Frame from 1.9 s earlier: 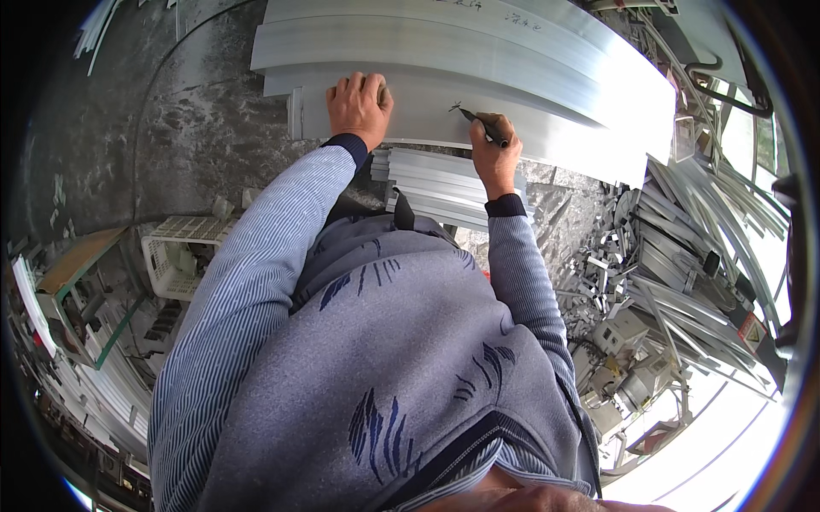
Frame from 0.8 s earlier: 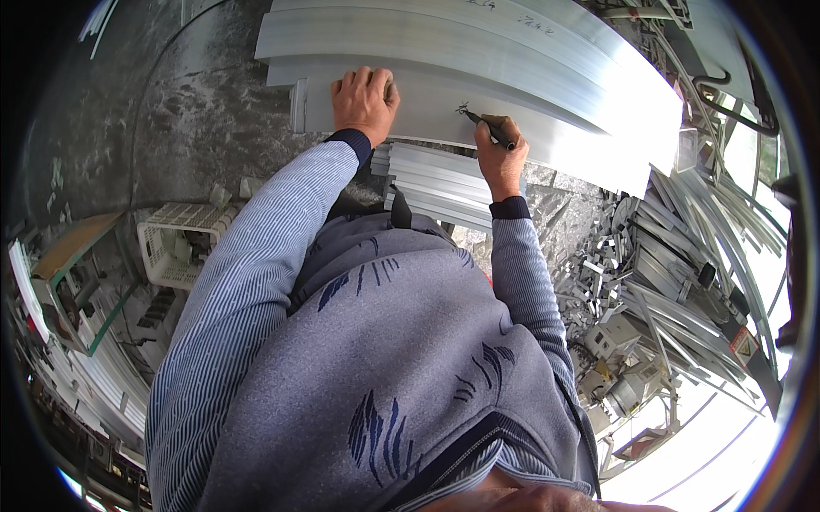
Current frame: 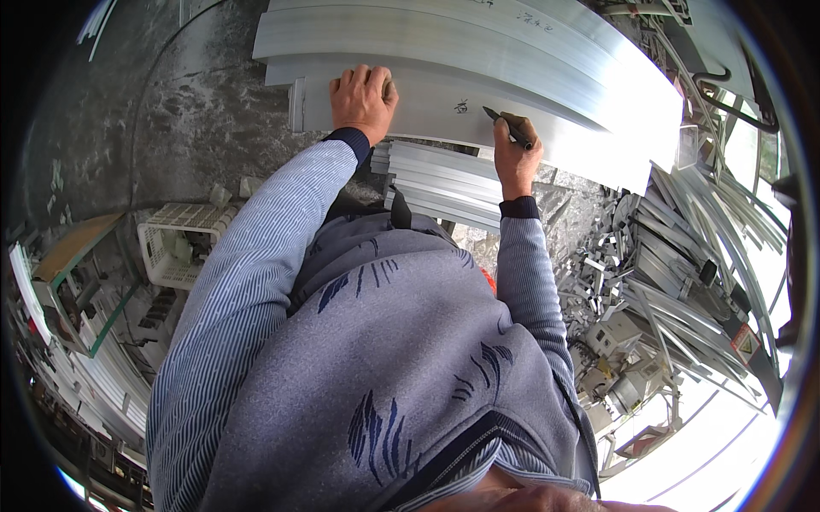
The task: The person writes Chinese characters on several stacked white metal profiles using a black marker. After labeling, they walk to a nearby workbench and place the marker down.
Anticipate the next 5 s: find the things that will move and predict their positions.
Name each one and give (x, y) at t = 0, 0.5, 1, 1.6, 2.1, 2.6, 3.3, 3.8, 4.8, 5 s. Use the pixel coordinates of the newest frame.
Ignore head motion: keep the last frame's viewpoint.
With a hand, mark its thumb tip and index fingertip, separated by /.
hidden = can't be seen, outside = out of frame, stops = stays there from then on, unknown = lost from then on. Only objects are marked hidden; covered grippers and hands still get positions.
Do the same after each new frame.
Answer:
black marker: (509, 128) (503, 130) (510, 125) (509, 131) (509, 133) (507, 130) (506, 128) (528, 133) stops
right hand: (501, 122)/(502, 118) (497, 125)/(498, 120) (504, 120)/(503, 118) (503, 125)/(502, 122) (502, 126)/(503, 123) (500, 125)/(500, 121) (499, 123)/(499, 119) (521, 127)/(520, 124) stops

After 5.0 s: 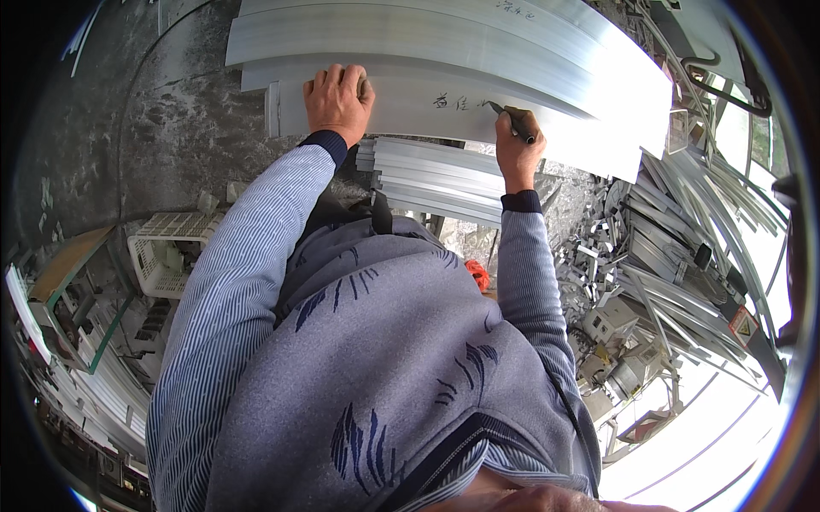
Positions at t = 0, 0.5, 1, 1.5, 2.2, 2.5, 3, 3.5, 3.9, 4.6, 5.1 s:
right hand: (503, 117)/(505, 113) (504, 118)/(505, 114) (501, 120)/(503, 117) (502, 121)/(501, 118) (514, 118)/(513, 116) (513, 118)/(511, 116) (513, 118)/(512, 119) (521, 116)/(519, 117) (519, 118)/(518, 119) stops

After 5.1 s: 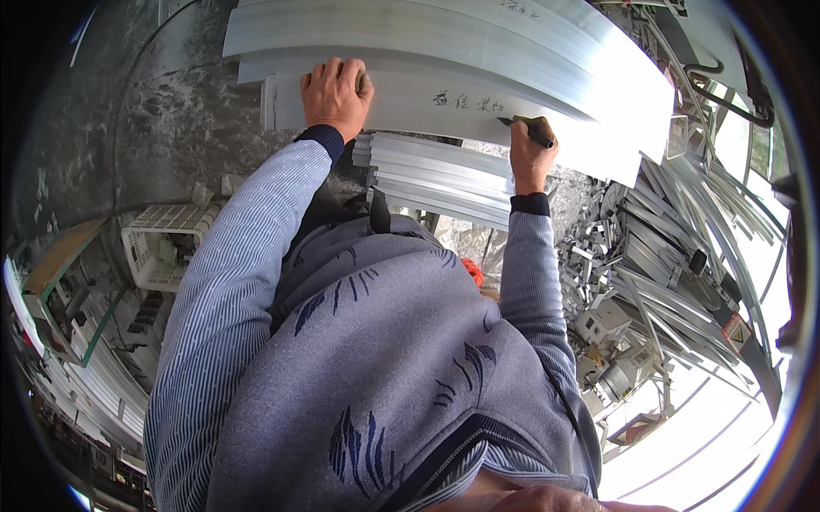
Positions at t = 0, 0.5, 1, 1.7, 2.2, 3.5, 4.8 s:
black marker: (525, 131) (537, 142) (543, 136) (542, 139) (539, 134) (538, 137) (545, 140)
left hand: (364, 79)/(358, 78) (362, 82)/(358, 73) (357, 80)/(354, 71) (353, 79)/(350, 69) stops
right hand: (520, 122)/(518, 124) (536, 135)/(528, 132) (548, 130)/(536, 118) (541, 134)/(538, 124) (539, 130)/(532, 119) (532, 130)/(535, 127) (539, 132)/(538, 127)

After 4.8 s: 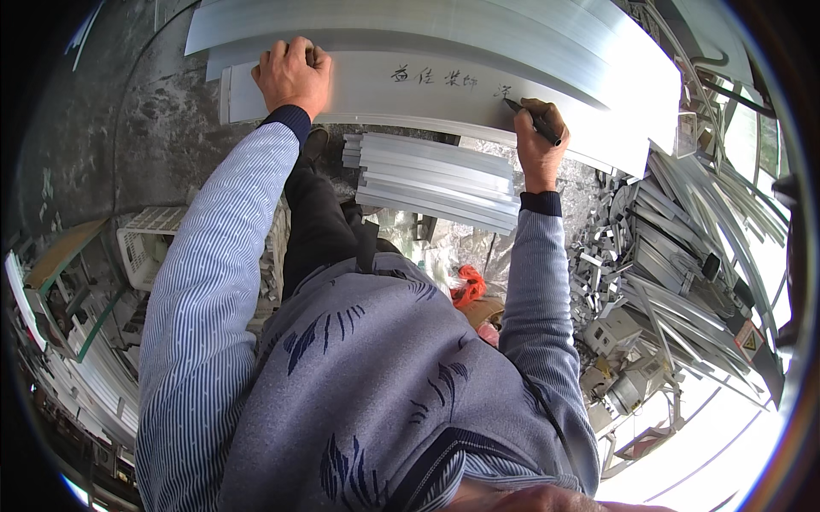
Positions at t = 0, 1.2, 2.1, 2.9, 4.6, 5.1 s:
black marker: (533, 120) (543, 119) (551, 114) (553, 121) (537, 125) (539, 126)
right hand: (525, 111)/(523, 105) (536, 108)/(535, 107) (546, 105)/(544, 107) (548, 110)/(545, 112) (528, 119)/(531, 110) (531, 118)/(534, 111)

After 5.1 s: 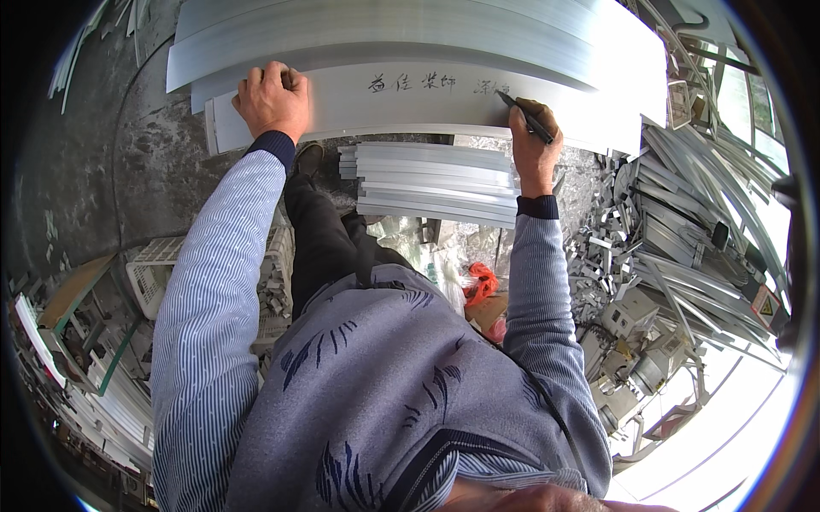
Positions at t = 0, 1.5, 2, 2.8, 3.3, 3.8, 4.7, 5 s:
black marker: (525, 116) (489, 236) (497, 250) (490, 253) (482, 273) (480, 271) stops
left hand: (295, 76)/(287, 77) (287, 74)/(278, 72) (289, 72)/(281, 70) (294, 74)/(285, 72) (290, 64)/(282, 66) (347, 76)/(336, 84) (342, 91)/(330, 94) (345, 95)/(335, 97)
right hand: (516, 109)/(518, 102) (482, 225)/(479, 225) (496, 239)/(490, 239) (486, 246)/(487, 241) (482, 263)/(480, 256) (478, 261)/(477, 253) (474, 266)/(476, 253) (471, 264)/(477, 252)

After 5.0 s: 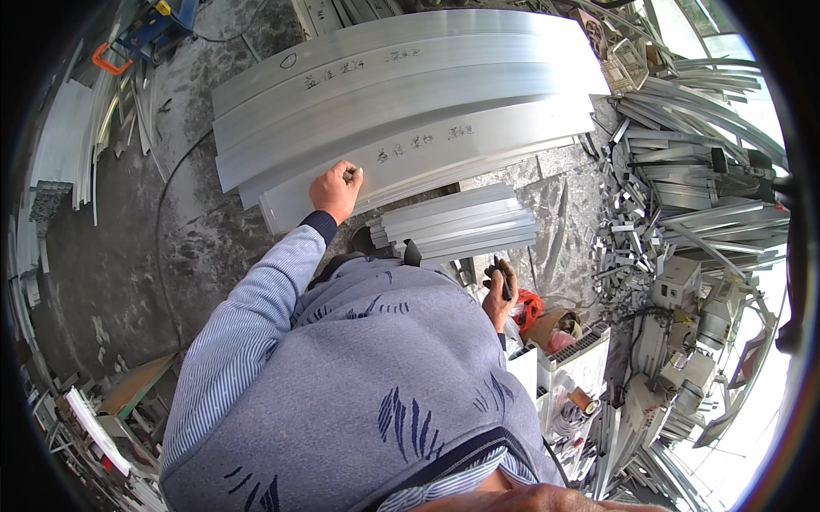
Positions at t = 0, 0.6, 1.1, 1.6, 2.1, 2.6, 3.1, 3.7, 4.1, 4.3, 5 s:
black marker: (502, 278) (502, 281) (524, 300) (585, 244) (574, 113) (491, 50) (506, 48) (521, 48) stops
left hand: (360, 172)/(353, 175) (367, 178)/(359, 180) (383, 135)/(377, 135) (382, 88)/(371, 80) (372, 92)/(366, 81) stops
right hand: (497, 272)/(499, 261) (496, 274)/(499, 262) (526, 291)/(524, 284) (582, 238)/(583, 231) (568, 109)/(567, 103) (487, 48)/(487, 44) (500, 48)/(499, 43) (513, 44)/(512, 42) stops

